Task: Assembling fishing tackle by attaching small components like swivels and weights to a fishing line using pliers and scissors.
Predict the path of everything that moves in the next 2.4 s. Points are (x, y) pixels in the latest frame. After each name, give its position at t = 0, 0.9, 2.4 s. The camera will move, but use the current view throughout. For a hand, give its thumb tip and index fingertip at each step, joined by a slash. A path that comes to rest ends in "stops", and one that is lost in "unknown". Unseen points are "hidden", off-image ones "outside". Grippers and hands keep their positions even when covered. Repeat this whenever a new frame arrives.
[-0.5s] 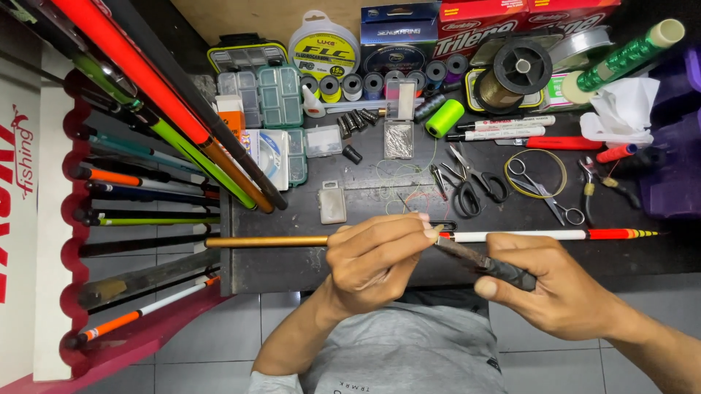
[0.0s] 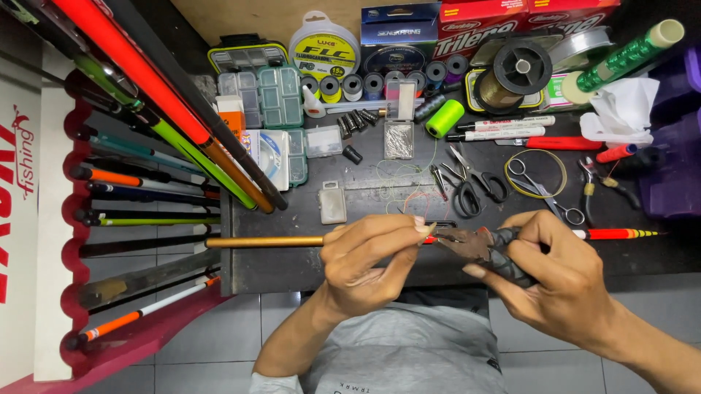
black-handled pliers: (491, 248) (492, 245) (510, 250)
left hand: (416, 231)/(423, 234) (414, 226)/(419, 225) (431, 200)/(441, 193)
right hand: (473, 267)/(520, 268) (472, 256)/(524, 263) (520, 260)/(500, 246)

